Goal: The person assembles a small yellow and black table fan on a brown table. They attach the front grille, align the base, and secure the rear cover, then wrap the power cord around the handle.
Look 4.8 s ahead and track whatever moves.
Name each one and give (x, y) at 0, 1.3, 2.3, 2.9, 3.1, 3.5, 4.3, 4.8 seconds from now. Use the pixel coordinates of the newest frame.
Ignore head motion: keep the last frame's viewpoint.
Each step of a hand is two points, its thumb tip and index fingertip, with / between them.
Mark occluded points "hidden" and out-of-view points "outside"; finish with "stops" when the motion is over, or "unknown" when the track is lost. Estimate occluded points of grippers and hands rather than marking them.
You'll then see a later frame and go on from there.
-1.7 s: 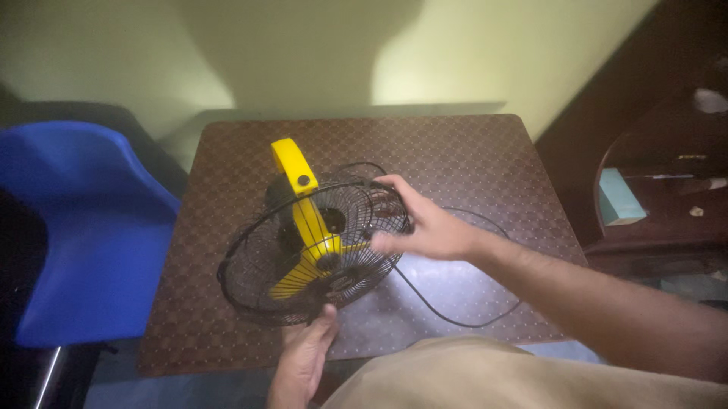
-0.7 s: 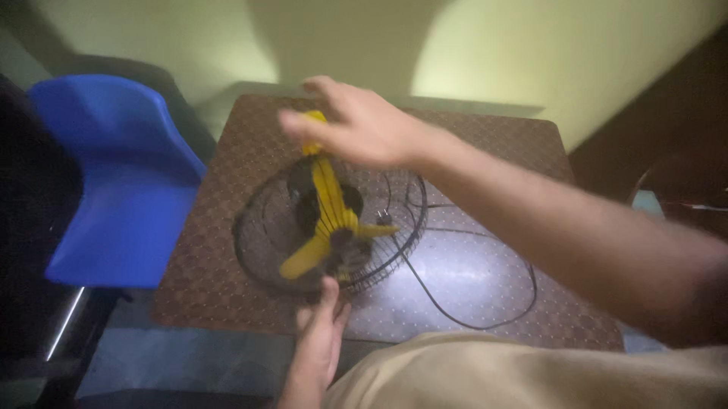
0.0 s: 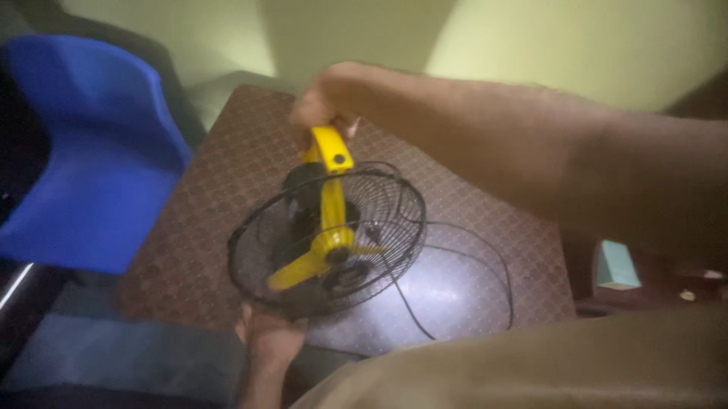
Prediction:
yellow and black table fan: (328, 229) (333, 240) (325, 241) (331, 241) (325, 240) (329, 245) (336, 239) (359, 247)
left hand: (293, 311)/(282, 288) (312, 291)/(282, 264) (336, 281)/(310, 264) (334, 260)/(310, 241) stops
right hand: (290, 134)/(304, 139) (284, 123)/(297, 146) (356, 342)/(339, 299) (364, 247)/(345, 271) (358, 250)/(340, 268) (358, 256)/(342, 272) stops

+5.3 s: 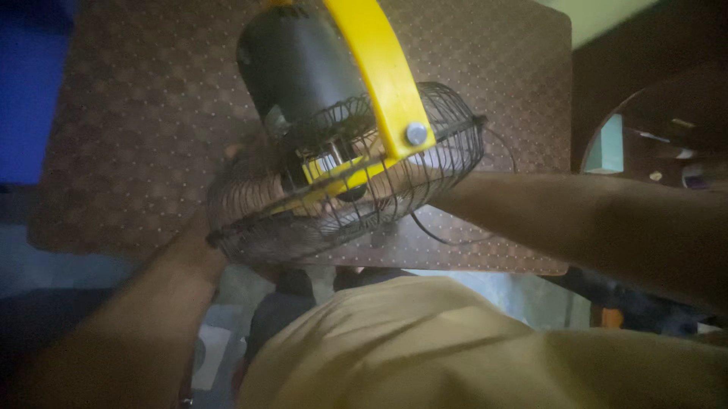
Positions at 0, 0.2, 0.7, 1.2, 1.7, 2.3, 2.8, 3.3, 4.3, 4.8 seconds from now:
yellow and black table fan: (339, 142) (337, 130) (324, 114) (331, 125) (319, 107) (315, 122) (317, 131) (326, 130) (276, 126) (310, 121)
right hand: (348, 156)/(328, 164) (352, 163)/(333, 170) (344, 155)/(325, 159) (351, 159)/(333, 159) (341, 139)/(313, 149) (334, 157)/(301, 141) (330, 113)/(303, 111) (330, 88)/(307, 98) (319, 121)/(299, 118) (390, 93)/(388, 74)

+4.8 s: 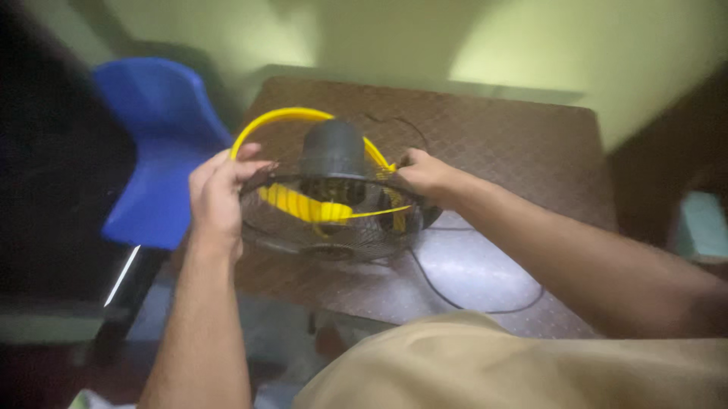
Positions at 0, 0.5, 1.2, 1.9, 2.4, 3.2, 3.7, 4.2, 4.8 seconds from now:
yellow and black table fan: (332, 195) (319, 210) (313, 212) (309, 210) (307, 210) (311, 211) (315, 213) stops
left hand: (247, 166)/(257, 148) (266, 160)/(262, 179) (356, 236)/(354, 170) (357, 237)/(353, 176) (358, 240)/(354, 180) (363, 243)/(358, 181) (368, 245)/(362, 179) (369, 246)/(362, 185) (371, 246)/(368, 188)
right hand: (391, 178)/(395, 168) (376, 179)/(388, 166) (364, 172)/(356, 159) (374, 166)/(388, 161) (376, 178)/(362, 158) (378, 174)/(387, 170) (375, 175)/(393, 172) (383, 173)/(397, 166) (388, 183)/(389, 171)

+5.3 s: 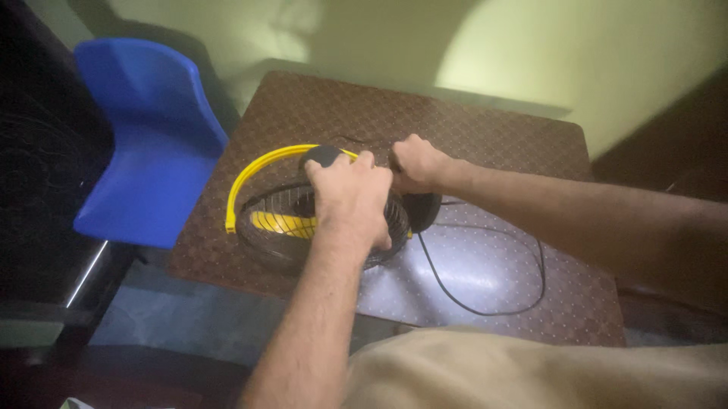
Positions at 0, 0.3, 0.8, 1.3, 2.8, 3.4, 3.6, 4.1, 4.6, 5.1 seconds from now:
right hand: (396, 180)/(402, 173) (394, 184)/(391, 178) (397, 192)/(393, 184) (394, 182)/(398, 174) (400, 187)/(407, 180) (407, 192)/(408, 184) (402, 180)/(410, 180) (403, 188)/(406, 184) (401, 187)/(403, 181) (393, 180)/(403, 172)

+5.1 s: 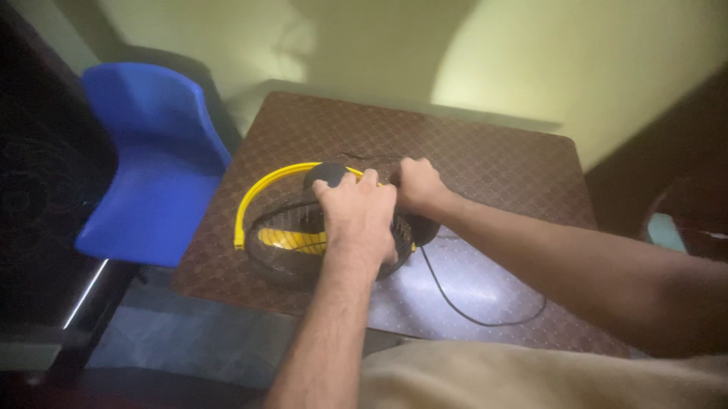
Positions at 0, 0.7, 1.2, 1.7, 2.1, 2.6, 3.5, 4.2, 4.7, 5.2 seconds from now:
yellow and black table fan: (328, 228) (321, 246) (307, 205) (329, 187) (344, 192) (342, 187) (341, 194) stops
black power cord with plug: (514, 323) (514, 323) (514, 323) (514, 323) (514, 323) (514, 323) (495, 310) (328, 98) hidden (284, 159)
left hand: (385, 257)/(384, 205) (364, 255)/(313, 169) (289, 198)/(208, 234) (296, 198)/(270, 185) (333, 237)/(285, 179) (322, 214)/(255, 151) (368, 148)/(334, 106) (148, 38)/(183, 68) (420, 92)/(374, 32) (237, 74)/(266, 100)
right hand: (387, 193)/(396, 185) (334, 243)/(341, 185) (356, 170)/(341, 186) (405, 167)/(371, 179) (398, 224)/(411, 173) (389, 219)/(413, 168) (483, 185)/(488, 161) (507, 109)/(525, 115) (445, 83)/(424, 89) (389, 181)/(385, 180)

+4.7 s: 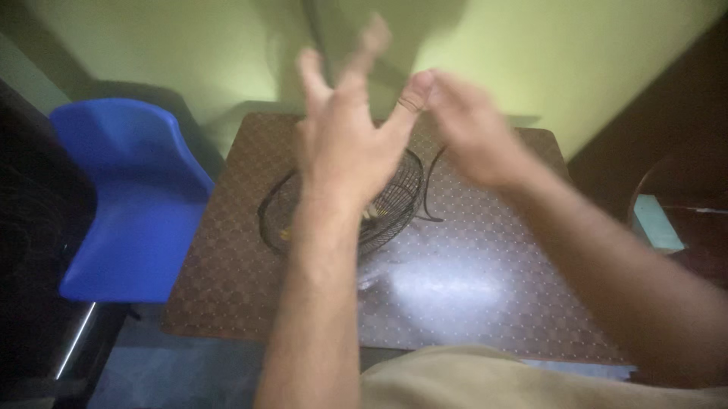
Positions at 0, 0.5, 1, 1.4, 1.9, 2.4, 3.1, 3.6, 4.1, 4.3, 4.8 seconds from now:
black power cord with plug: (432, 170) (302, 149) (364, 90) (312, 114) (319, 104) (251, 157) (279, 206) (346, 288) (370, 272) (374, 271) (364, 263)
left hand: (412, 94)/(365, 43) (239, 88)/(265, 111) (359, 85)/(372, 89) (280, 85)/(304, 101) (332, 94)/(339, 100) (177, 186)/(197, 189) (284, 265)/(266, 304) (397, 306)/(390, 301) (405, 268)/(404, 289) (413, 268)/(407, 299) (365, 282)/(355, 298)
right hand: (434, 85)/(413, 93) (387, 180)/(383, 181) (405, 131)/(396, 125) (405, 139)/(397, 134) (432, 138)/(432, 137) (388, 115)/(378, 110) (384, 142)/(378, 104) (429, 212)/(441, 190) (391, 256)/(389, 262) (396, 259)/(392, 260) (418, 193)/(422, 197)

